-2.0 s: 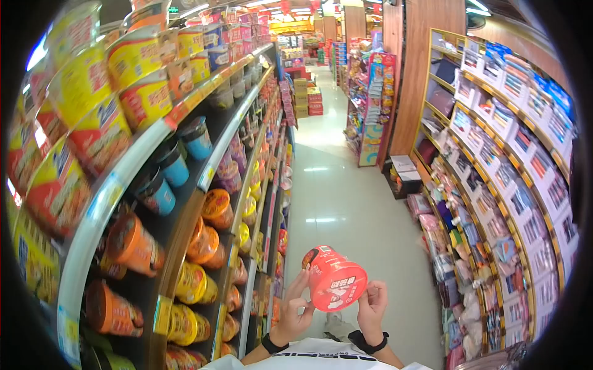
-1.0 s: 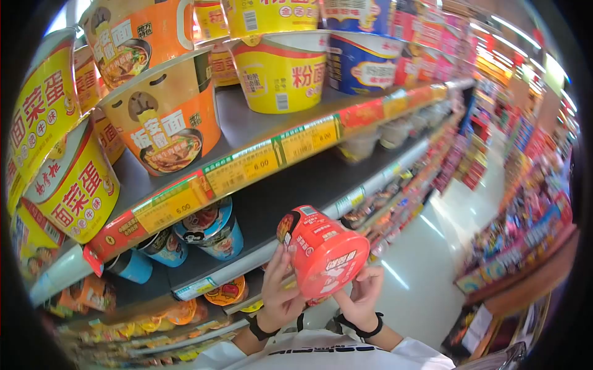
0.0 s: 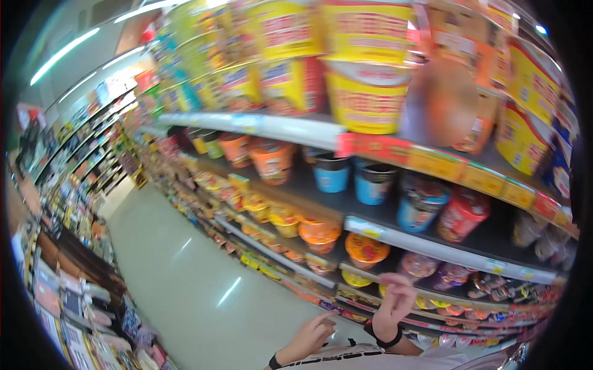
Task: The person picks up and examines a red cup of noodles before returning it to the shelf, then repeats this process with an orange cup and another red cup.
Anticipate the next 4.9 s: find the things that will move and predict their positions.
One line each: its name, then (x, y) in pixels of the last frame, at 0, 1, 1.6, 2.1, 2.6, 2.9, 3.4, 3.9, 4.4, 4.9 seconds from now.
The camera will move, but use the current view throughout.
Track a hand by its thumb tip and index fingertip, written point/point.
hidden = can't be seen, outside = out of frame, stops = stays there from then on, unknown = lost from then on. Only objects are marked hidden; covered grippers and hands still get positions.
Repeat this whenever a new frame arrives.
red noodle cup: hidden hidden (159, 139) (159, 139) (152, 140) (149, 140) (142, 141) (139, 150) (155, 188) (175, 254)
left hand: (331, 330)/(330, 328) (142, 267)/(139, 265) (130, 238)/(130, 237) (143, 187)/(143, 184) (156, 142)/(156, 138) (159, 146)/(160, 142) (147, 146)/(143, 141) (140, 154)/(143, 147) (166, 185)/(176, 191) (177, 246)/(192, 252)
right hand: (385, 289)/(393, 285) (160, 239)/(163, 234) (136, 213)/(139, 211) (151, 183)/(155, 178) (149, 158)/(151, 157) (151, 143)/(155, 141) (150, 144)/(151, 145) (139, 159)/(148, 153) (147, 189)/(161, 195) (174, 251)/(185, 275)

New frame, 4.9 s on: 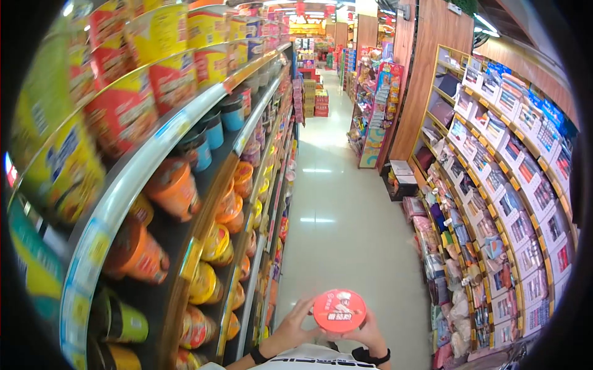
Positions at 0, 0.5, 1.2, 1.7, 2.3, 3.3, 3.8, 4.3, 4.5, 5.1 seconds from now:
red noodle cup: (339, 313) (351, 174) (290, 101) (265, 84) (252, 84) hidden hidden hidden hidden hidden
orange noodle cup: (137, 252) (137, 252) (137, 252) (137, 252) (137, 252) (155, 260) outside hidden hidden hidden
left hand: (327, 331)/(317, 296) (344, 202)/(332, 179) (293, 126)/(283, 117) (281, 103)/(275, 94) (296, 165)/(290, 163) (179, 259)/(149, 262) outside unknown
right hand: (337, 337)/(348, 299) (356, 207)/(350, 186) (297, 127)/(292, 114) (268, 99)/(270, 89) (248, 89)/(255, 81) (196, 240)/(175, 215) (204, 365)/(163, 350) unknown

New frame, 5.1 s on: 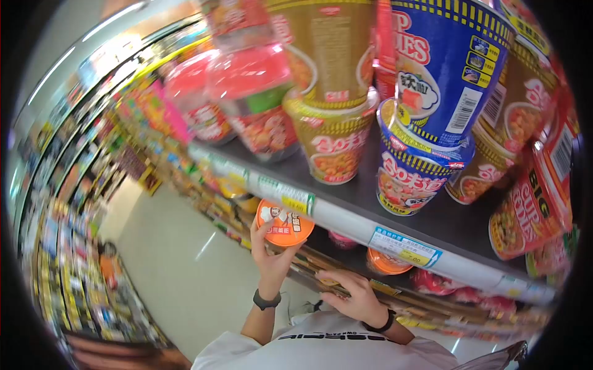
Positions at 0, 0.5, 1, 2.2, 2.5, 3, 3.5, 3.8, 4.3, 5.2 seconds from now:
orange noodle cup: (284, 225) hidden hidden hidden hidden hidden hidden hidden outside hidden
orange noodle cup: hidden hidden hidden hidden hidden hidden hidden hidden outside (275, 231)
left hand: (302, 243)/(272, 222) (291, 229)/(289, 217) (327, 262)/(326, 251) unknown
right hand: (322, 296)/(323, 274) (283, 289)/(293, 277) (362, 335)/(368, 327) unknown

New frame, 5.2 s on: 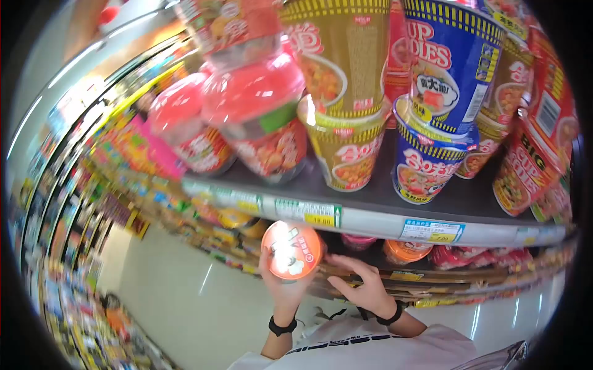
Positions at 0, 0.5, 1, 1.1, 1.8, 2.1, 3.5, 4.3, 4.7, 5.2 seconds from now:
orange noodle cup: (291, 251) (306, 228) hidden hidden hidden hidden hidden hidden hidden hidden
left hand: (319, 270)/(264, 246) (305, 238)/(291, 209) (372, 324)/(385, 314) (393, 333)/(396, 326) (486, 357)/(487, 358) (523, 338)/(524, 339) unknown
right hand: (330, 281)/(333, 255) (363, 297)/(371, 284) (442, 330)/(453, 315) (455, 338)/(469, 325) unknown

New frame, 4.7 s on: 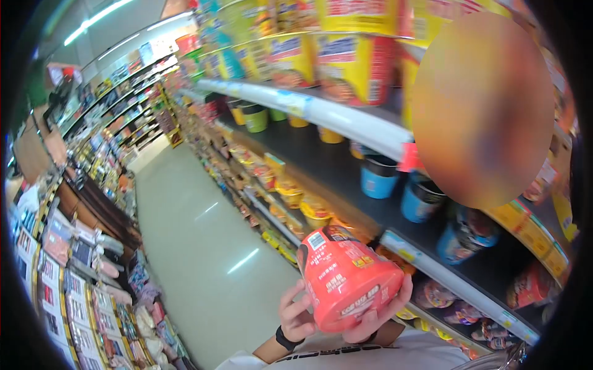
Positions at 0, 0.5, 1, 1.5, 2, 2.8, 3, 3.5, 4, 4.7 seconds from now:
red noodle cup: (346, 277) (250, 198) (266, 143) (277, 129) (280, 126) stops
red noodle cup: (531, 287) (531, 287) (531, 287) (531, 287) (531, 287) (531, 287) (531, 287) (531, 287) (510, 334) (288, 335)
left hand: (332, 316)/(311, 324) (246, 226)/(224, 217) (255, 159)/(242, 139) (253, 145)/(254, 128) (254, 229)/(256, 230) (341, 348)/(345, 351) (391, 361)/(399, 363) (506, 310)/(521, 296) outside outside/(262, 363)
right hand: (354, 308)/(391, 291) (250, 216)/(273, 203) (252, 147)/(288, 138) (257, 138)/(273, 123) (276, 235)/(281, 235) outside outside (489, 348)/(503, 339) (493, 358)/(517, 329) (309, 366)/(330, 320)

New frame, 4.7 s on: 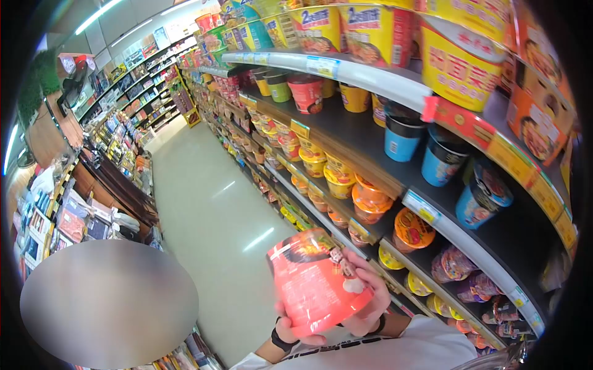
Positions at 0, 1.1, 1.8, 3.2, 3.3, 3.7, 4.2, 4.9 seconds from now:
red noodle cup: (317, 282) (329, 99) hidden hidden hidden (334, 105) stops
orange noodle cup: hidden hidden (185, 77) (197, 77) (191, 81) (183, 97) (179, 113) (184, 150)
left hand: (327, 333)/(283, 322) (281, 109)/(280, 89) (187, 106)/(185, 103) (200, 90)/(203, 84) (197, 91)/(199, 84) (191, 105)/(196, 93) (194, 131)/(202, 127) (205, 177)/(205, 183)
right hand: (336, 319)/(360, 265) (304, 103)/(325, 100) (195, 101)/(198, 99) (197, 87)/(200, 83) (188, 89)/(193, 84) (179, 103)/(187, 96) (181, 124)/(191, 131) (181, 175)/(200, 206)

